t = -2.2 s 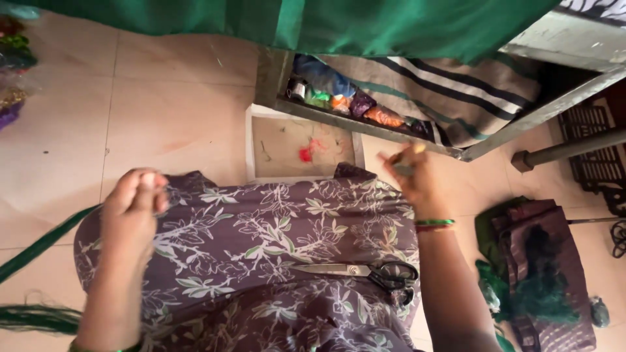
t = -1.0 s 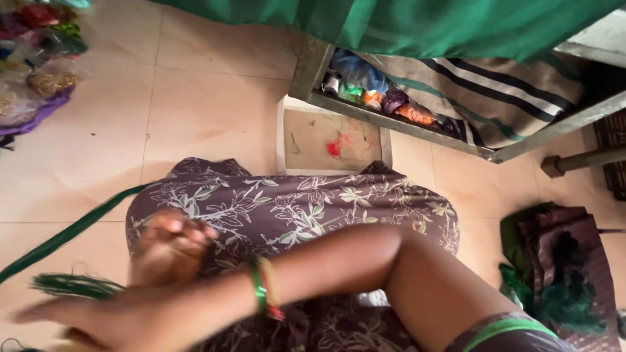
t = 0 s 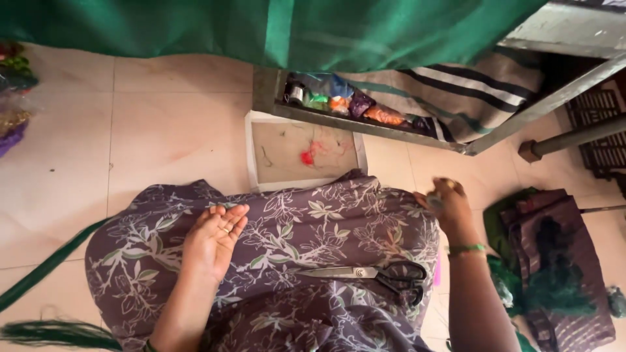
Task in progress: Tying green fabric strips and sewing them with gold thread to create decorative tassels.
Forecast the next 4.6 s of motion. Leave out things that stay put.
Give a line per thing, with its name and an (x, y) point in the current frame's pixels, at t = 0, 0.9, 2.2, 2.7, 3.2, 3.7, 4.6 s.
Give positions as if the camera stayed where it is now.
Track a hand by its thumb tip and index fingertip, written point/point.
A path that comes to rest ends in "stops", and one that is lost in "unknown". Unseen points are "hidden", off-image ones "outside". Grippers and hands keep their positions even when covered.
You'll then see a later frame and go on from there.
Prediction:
spool of gold thread: (440, 195) (317, 272) (268, 280) (388, 165) (337, 232) (395, 160) (396, 176)
looped skein of gold thread: hidden (302, 188) hidden (319, 213) (301, 218) (307, 215) (319, 210)
left hand: (218, 213)/(219, 214) (244, 210)/(244, 210) (260, 241)/(266, 243) (251, 245)/(259, 255) (252, 237)/(258, 240) (248, 242)/(253, 253) (241, 232)/(247, 240)
right hand: (439, 179)/(439, 179) (316, 292)/(299, 241) (285, 255)/(272, 269) (387, 152)/(386, 155) (359, 211)/(330, 217) (389, 156)/(388, 148) (396, 160)/(394, 160)

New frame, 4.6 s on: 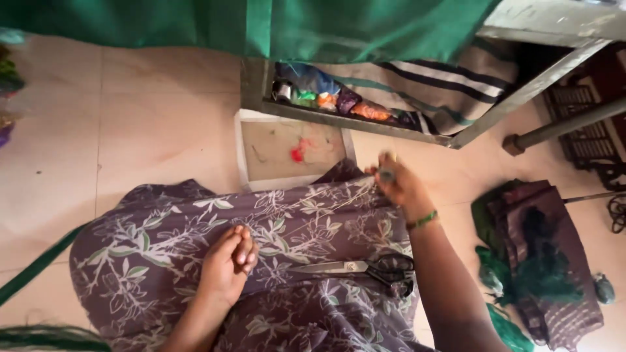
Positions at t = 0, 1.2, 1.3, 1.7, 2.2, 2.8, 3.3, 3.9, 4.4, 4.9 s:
spool of gold thread: (387, 169) (265, 326) (294, 260) (403, 186) (371, 152) (302, 293) (404, 180) (389, 167) (260, 306) (398, 179)
looped skein of gold thread: (313, 205) hidden hidden (289, 203) (307, 219) (300, 209) (294, 200) (322, 211) (313, 211) (303, 212)
left hand: (238, 231)/(244, 238) (277, 241)/(285, 238) (290, 256)/(295, 261) (225, 217)/(233, 225) (257, 241)/(264, 249) (316, 236)/(321, 243) (236, 212)/(243, 222) (249, 234)/(242, 250) (277, 224)/(285, 236) (243, 230)/(246, 243)
right hand: (386, 154)/(385, 154) (284, 329)/(243, 241) (309, 297)/(263, 210) (394, 178)/(396, 170) (375, 173)/(363, 164) (322, 306)/(285, 216) (389, 191)/(395, 161) (383, 164)/(384, 152) (268, 327)/(251, 229) (385, 176)/(403, 159)

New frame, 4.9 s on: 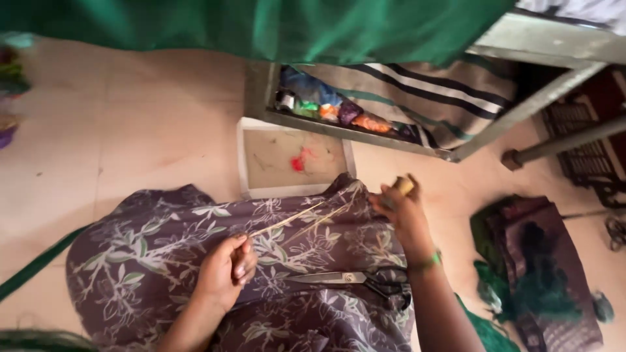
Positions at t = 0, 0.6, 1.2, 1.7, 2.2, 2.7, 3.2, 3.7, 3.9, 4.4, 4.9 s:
spool of gold thread: (397, 192) (352, 183) (399, 191) (291, 256) (395, 203) (388, 171) (332, 235) (416, 161) (454, 209) (464, 189) (298, 318)
looped skein of gold thread: (301, 221) (300, 233) (299, 214) (340, 212) (295, 215) (300, 227) (290, 213) (294, 209) (295, 211) (301, 211) (299, 214)
left hand: (240, 237)/(242, 250) (262, 241)/(267, 258) (236, 229)/(243, 239) (271, 240)/(282, 247) (237, 222)/(244, 233) (255, 237)/(260, 250) (244, 215)/(251, 228) (226, 218)/(229, 227) (231, 223)/(232, 234) (232, 217)/(232, 228) (281, 217)/(293, 235)
right hand: (384, 188)/(403, 172) (341, 206)/(338, 181) (390, 185)/(393, 181) (304, 279)/(279, 217) (370, 209)/(375, 188) (385, 190)/(372, 163) (315, 265)/(330, 187) (420, 158)/(423, 152) (448, 200)/(454, 197) (447, 187)/(466, 176) (325, 346)/(293, 252)

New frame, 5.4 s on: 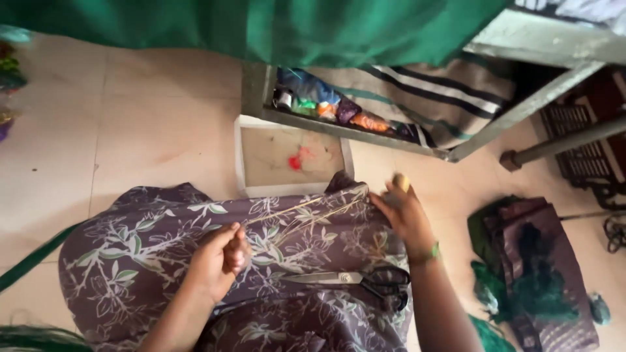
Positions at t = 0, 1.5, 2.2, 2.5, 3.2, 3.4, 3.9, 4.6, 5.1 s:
spool of gold thread: (397, 189) (463, 161) (283, 335) (408, 165) (286, 287) (380, 165) (342, 234) (407, 196) (334, 228)
looped skein of gold thread: (301, 213) (303, 205) (307, 211) (308, 214) (342, 211) (323, 226) (302, 221) (313, 226) (307, 223)
left hand: (234, 226)/(239, 239) (234, 206)/(235, 211) (296, 227)/(299, 234) (248, 228)/(249, 242) (288, 244)/(292, 258) (254, 252)/(257, 267) (247, 234)/(256, 246) (259, 254)/(260, 268) (287, 264)/(296, 270)
right hand: (405, 179)/(397, 172) (457, 151)/(462, 149) outside/(267, 294) (396, 165)/(391, 155) (292, 314)/(266, 231) (365, 173)/(363, 148) (330, 253)/(337, 191) (395, 189)/(398, 179) (332, 245)/(323, 191)

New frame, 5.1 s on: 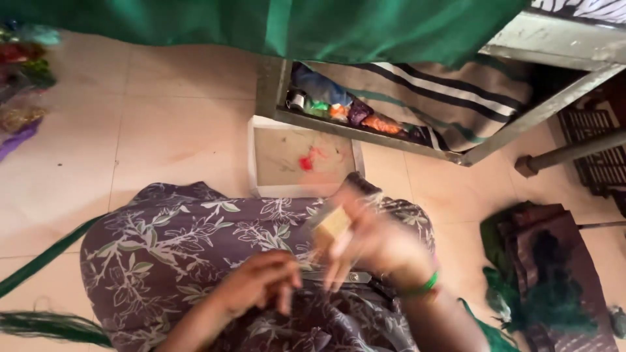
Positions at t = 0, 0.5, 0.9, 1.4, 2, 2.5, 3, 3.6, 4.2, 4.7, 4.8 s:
spool of gold thread: (331, 226) (362, 210) (358, 184) (331, 235) (395, 181) (335, 190) (344, 215) (389, 178) (252, 273) (387, 193) (342, 211)
looped skein of gold thread: (303, 223) (296, 219) (299, 231) (289, 208) (302, 213) (302, 239) (298, 206) (297, 207) (331, 225) (296, 214) (290, 210)
left hand: (284, 264)/(293, 270) (237, 229)/(244, 241) (259, 248)/(264, 263) (244, 222)/(258, 231) (234, 229)/(243, 240) (275, 239)/(279, 251) (248, 207)/(254, 218) (236, 214)/(241, 226) (282, 253)/(294, 257) (232, 223)/(240, 232) (235, 220)/(243, 228)
right hand: (330, 243)/(320, 190) (349, 221)/(364, 184) (356, 202)/(346, 189) (319, 258)/(320, 212) (387, 175)/(392, 164) (332, 214)/(322, 197) (333, 236)/(337, 194) (385, 175)/(395, 161) (264, 285)/(239, 254) (378, 188)/(380, 178) (344, 204)/(328, 203)

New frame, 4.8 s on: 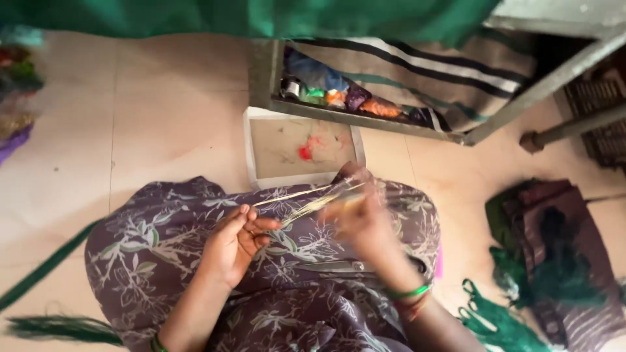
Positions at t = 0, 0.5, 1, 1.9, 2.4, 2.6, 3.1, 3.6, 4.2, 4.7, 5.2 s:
spool of gold thread: (350, 203) (400, 171) (250, 300) (414, 153) (441, 219) (282, 335) (419, 196) (366, 206) (321, 263) (388, 146) (391, 164)
looped skein of gold thread: (298, 202) (310, 210) (334, 220) (313, 213) (316, 204) (311, 204) (303, 205) (329, 229) (315, 212) stops
left hand: (244, 211)/(252, 219) (243, 219)/(251, 228) (262, 232)/(291, 253) (243, 216)/(243, 228) (266, 215)/(275, 226) (322, 253)/(330, 249) (244, 218)/(248, 231) (296, 253)/(298, 264) (257, 229)/(264, 242) (256, 234)/(261, 249) (252, 232)/(256, 248)
right hand: (353, 197)/(337, 195) (395, 158)/(397, 156) (265, 311)/(238, 234) (413, 145)/(420, 134) (427, 224)/(437, 194) (309, 316)/(294, 231) (406, 192)/(414, 183) (374, 209)/(353, 171) (315, 274)/(325, 213) (381, 142)/(382, 136) (390, 157)/(390, 150)

